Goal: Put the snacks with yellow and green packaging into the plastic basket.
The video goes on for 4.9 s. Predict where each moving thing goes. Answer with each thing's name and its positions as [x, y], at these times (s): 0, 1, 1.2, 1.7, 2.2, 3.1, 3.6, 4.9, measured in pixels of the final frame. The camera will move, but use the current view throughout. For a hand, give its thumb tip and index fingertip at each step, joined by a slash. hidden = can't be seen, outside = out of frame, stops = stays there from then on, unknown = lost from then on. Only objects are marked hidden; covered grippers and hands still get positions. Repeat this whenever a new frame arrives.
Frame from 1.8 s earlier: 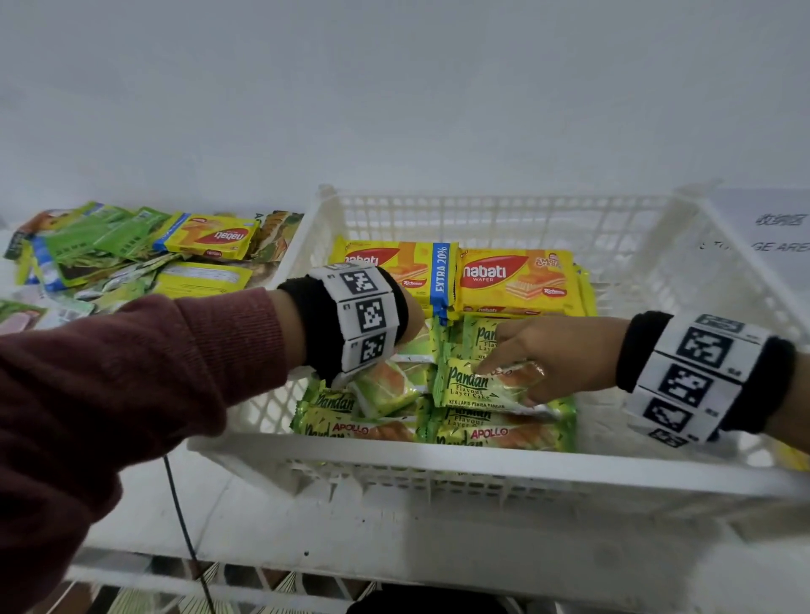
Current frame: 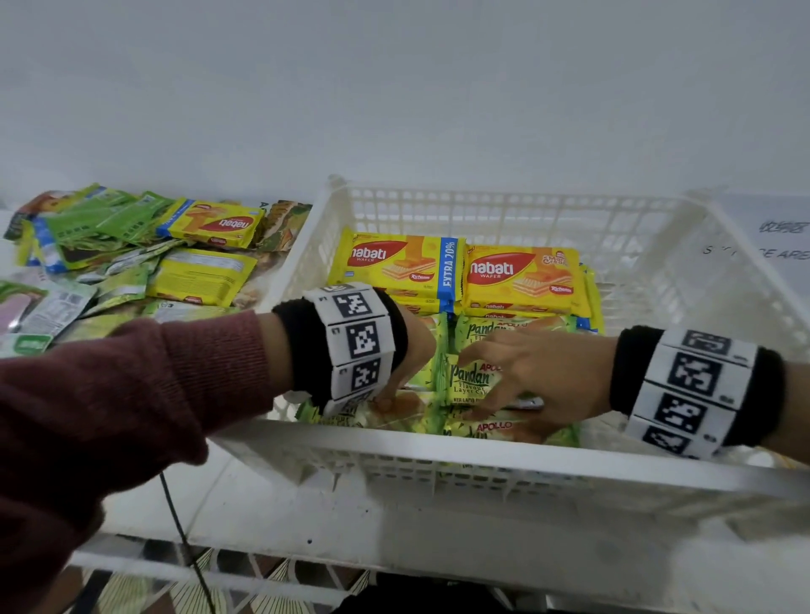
green Pandan cake packet: [395, 403] [407, 393] [394, 377] [401, 359] stops
yellow Nabati wafer pack: [201, 276] [201, 276] [201, 276] [201, 276] [201, 276] [201, 276] [222, 288] [16, 453]
yellow Nabati wafer pack: [213, 223] [213, 223] [213, 223] [213, 223] [213, 223] [213, 223] [227, 226] [179, 417]
left hand: [388, 397]/[395, 379] [408, 387]/[411, 390] [408, 380]/[410, 360] [454, 320]/[433, 304] [179, 215]/[186, 192] [135, 265]/[152, 244] [199, 292]/[224, 252] [46, 415]/[97, 339]
right hand: [505, 434]/[452, 420] [526, 441]/[479, 428] [505, 396]/[458, 354] [515, 374]/[474, 340] [212, 268]/[209, 229] [183, 210]/[193, 179] [228, 234]/[238, 202] [139, 370]/[163, 321]

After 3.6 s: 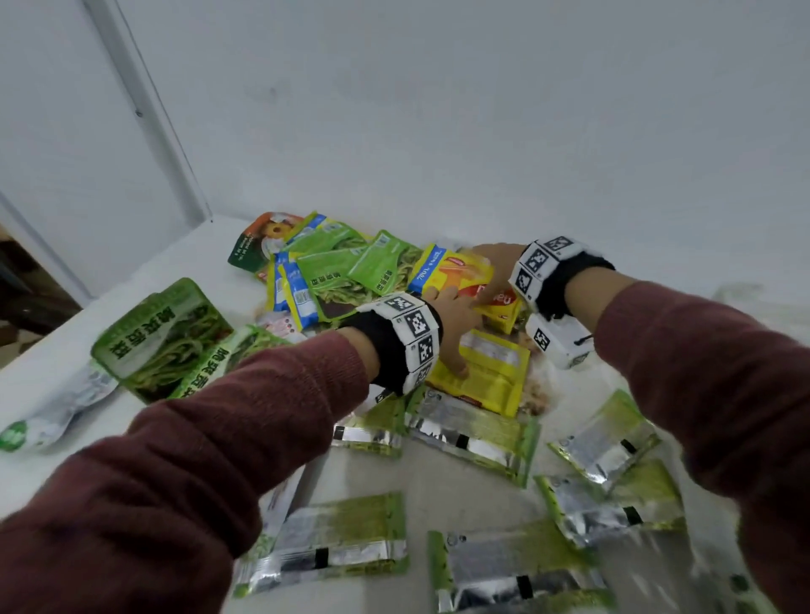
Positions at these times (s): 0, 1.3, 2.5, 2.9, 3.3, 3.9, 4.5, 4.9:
yellow Nabati wafer pack: [481, 370] [279, 578] [318, 546] [332, 532] [333, 519] hidden outside outside
yellow Nabati wafer pack: [466, 284] [517, 597] outside outside outside hidden outside outside
green Pandan cake packet: [325, 544] [325, 544] [386, 480] [390, 440] [380, 415] hidden outside outside
green Pandan cake packet: [519, 572] hidden [451, 565] [444, 537] [451, 581] hidden hidden hidden
green Pandan cake packet: [472, 434] [472, 434] [472, 434] [449, 422] [485, 421] hidden outside outside
left hand: [465, 376]/[479, 322] [346, 549]/[380, 435] [375, 494]/[374, 447] [374, 461]/[375, 429] [373, 414]/[352, 435] unknown
right hand: [475, 297]/[478, 256] [476, 518]/[474, 434] [470, 546]/[471, 457] [472, 501]/[472, 439] [490, 462]/[484, 398] unknown

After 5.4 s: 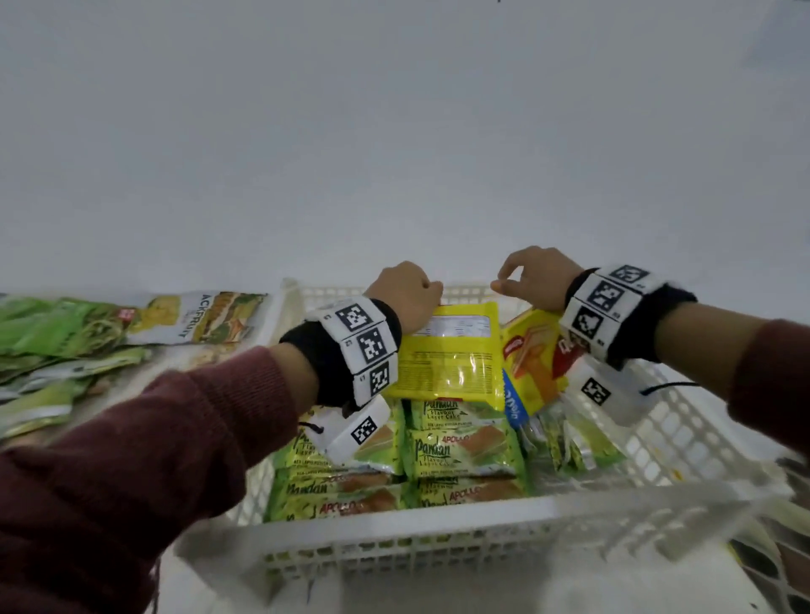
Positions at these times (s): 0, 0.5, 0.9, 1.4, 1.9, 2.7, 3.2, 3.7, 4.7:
yellow Nabati wafer pack: [449, 354] [411, 406] [403, 408] [406, 411] [390, 449] [359, 336] [361, 343] [376, 362] [370, 389]
yellow Nabati wafer pack: [538, 361] [523, 397] [510, 412] [528, 378] [515, 433] [437, 275] [462, 345] stops
green Pandan cake packet: [541, 331] [524, 341] [533, 347] [533, 347] [533, 347] [533, 347] hidden hidden hidden
left hand: [438, 279]/[434, 306] [425, 337]/[415, 353] [396, 410]/[408, 359] [393, 437]/[394, 393] [368, 474]/[404, 397] [393, 341]/[345, 251] [377, 303]/[312, 282] [352, 347]/[354, 287] [341, 414]/[375, 343]
right hand: [491, 282]/[503, 279] [489, 341]/[476, 312] [539, 447]/[457, 380] [486, 377]/[488, 323] [525, 396]/[435, 397] [451, 331]/[431, 263] [481, 375]/[460, 316] [466, 376]/[448, 316] [484, 377]/[453, 324]

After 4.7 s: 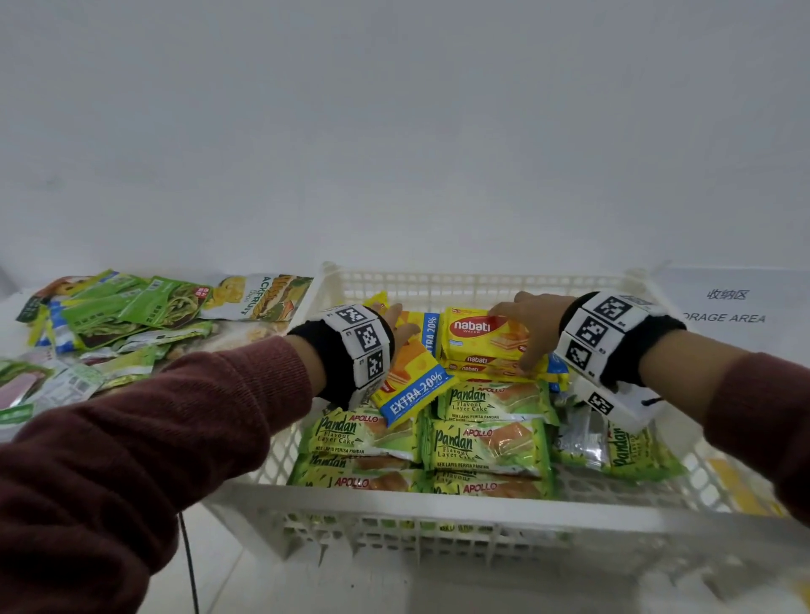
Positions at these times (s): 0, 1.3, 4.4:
yellow Nabati wafer pack: [402, 373] [407, 328] [384, 329]
yellow Nabati wafer pack: [494, 337] [507, 317] [490, 334]
left hand: [372, 395]/[410, 329] [384, 354]/[367, 322] [390, 359]/[384, 358]
right hand: [517, 371]/[490, 313] [539, 353]/[506, 297] [520, 350]/[504, 317]

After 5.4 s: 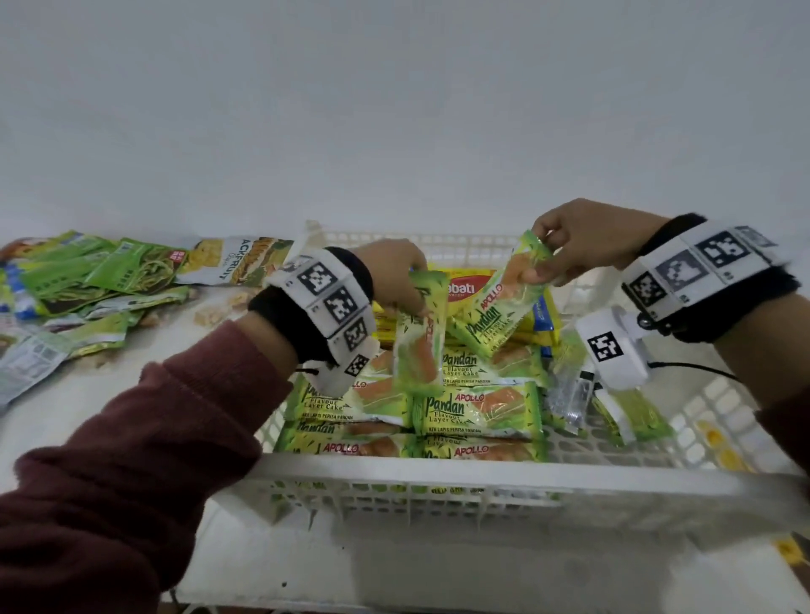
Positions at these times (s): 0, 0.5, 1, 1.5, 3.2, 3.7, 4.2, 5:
green Pandan cake packet: [571, 390] [571, 390] hidden hidden hidden [578, 253] [440, 245] [380, 291]
green Pandan cake packet: [504, 297] [489, 349] [483, 357] [475, 361] hidden [464, 356] stops
green Pandan cake packet: [630, 413] [630, 413] hidden hidden hidden [656, 272] [549, 320] [490, 405]
green Pandan cake packet: [420, 332] [391, 358] [398, 382] [386, 367] [377, 357] stops
left hand: [433, 308]/[424, 286] [371, 321]/[345, 318] [380, 398]/[404, 372] [382, 387]/[403, 345] unknown
right hand: [526, 281]/[531, 260] [511, 335]/[556, 316] [493, 373]/[461, 350] [498, 382]/[459, 344] unknown

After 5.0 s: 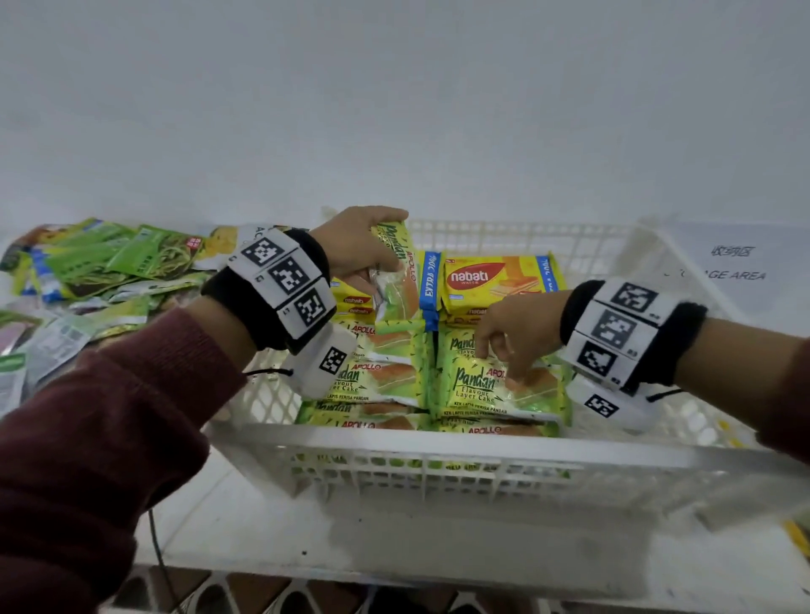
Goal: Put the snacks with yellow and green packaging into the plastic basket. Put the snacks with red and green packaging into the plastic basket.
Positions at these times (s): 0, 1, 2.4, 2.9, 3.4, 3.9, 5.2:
green Pandan cake packet: [396, 275] [400, 374] [391, 391] [387, 387] [369, 389] [369, 389] hidden
left hand: [399, 266]/[406, 213] [399, 353]/[424, 333] [388, 384]/[401, 330] [392, 379]/[401, 333] [403, 270]/[400, 225] [80, 266]/[96, 230] outside
right hand: [506, 383]/[478, 360] [514, 373]/[476, 356] [496, 387]/[449, 338] [501, 385]/[453, 333] [432, 316]/[399, 288] [112, 285]/[104, 243] [66, 378]/[39, 330]

